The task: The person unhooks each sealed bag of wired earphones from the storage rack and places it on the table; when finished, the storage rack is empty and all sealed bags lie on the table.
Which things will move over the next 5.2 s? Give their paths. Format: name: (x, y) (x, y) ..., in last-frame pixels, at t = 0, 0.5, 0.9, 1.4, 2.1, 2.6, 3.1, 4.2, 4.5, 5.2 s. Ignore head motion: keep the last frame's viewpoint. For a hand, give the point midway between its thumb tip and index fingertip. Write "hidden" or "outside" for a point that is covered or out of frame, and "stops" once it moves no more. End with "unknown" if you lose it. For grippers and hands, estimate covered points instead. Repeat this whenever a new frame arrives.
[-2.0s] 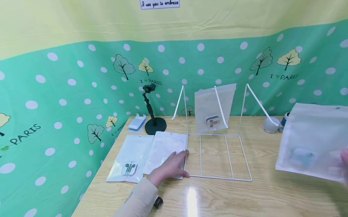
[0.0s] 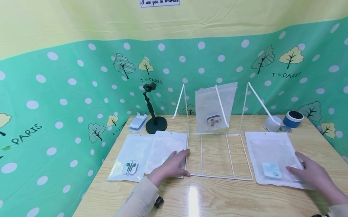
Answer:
white sealed bag with dark earphones: (215, 107) (215, 107) (215, 107) (215, 107) (215, 107) (215, 107) (215, 107) (216, 109) (216, 109) (219, 115)
right hand: (293, 159) (291, 162) (290, 162) (268, 138) (238, 119) (234, 107) (234, 103) (234, 103) (233, 105) (237, 109)

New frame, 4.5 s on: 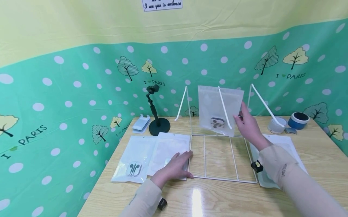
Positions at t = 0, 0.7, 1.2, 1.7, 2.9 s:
white sealed bag with dark earphones: (219, 111) (222, 117) (224, 124) (226, 132) (237, 151)
right hand: (236, 107) (240, 110) (243, 117) (246, 124) (259, 143)

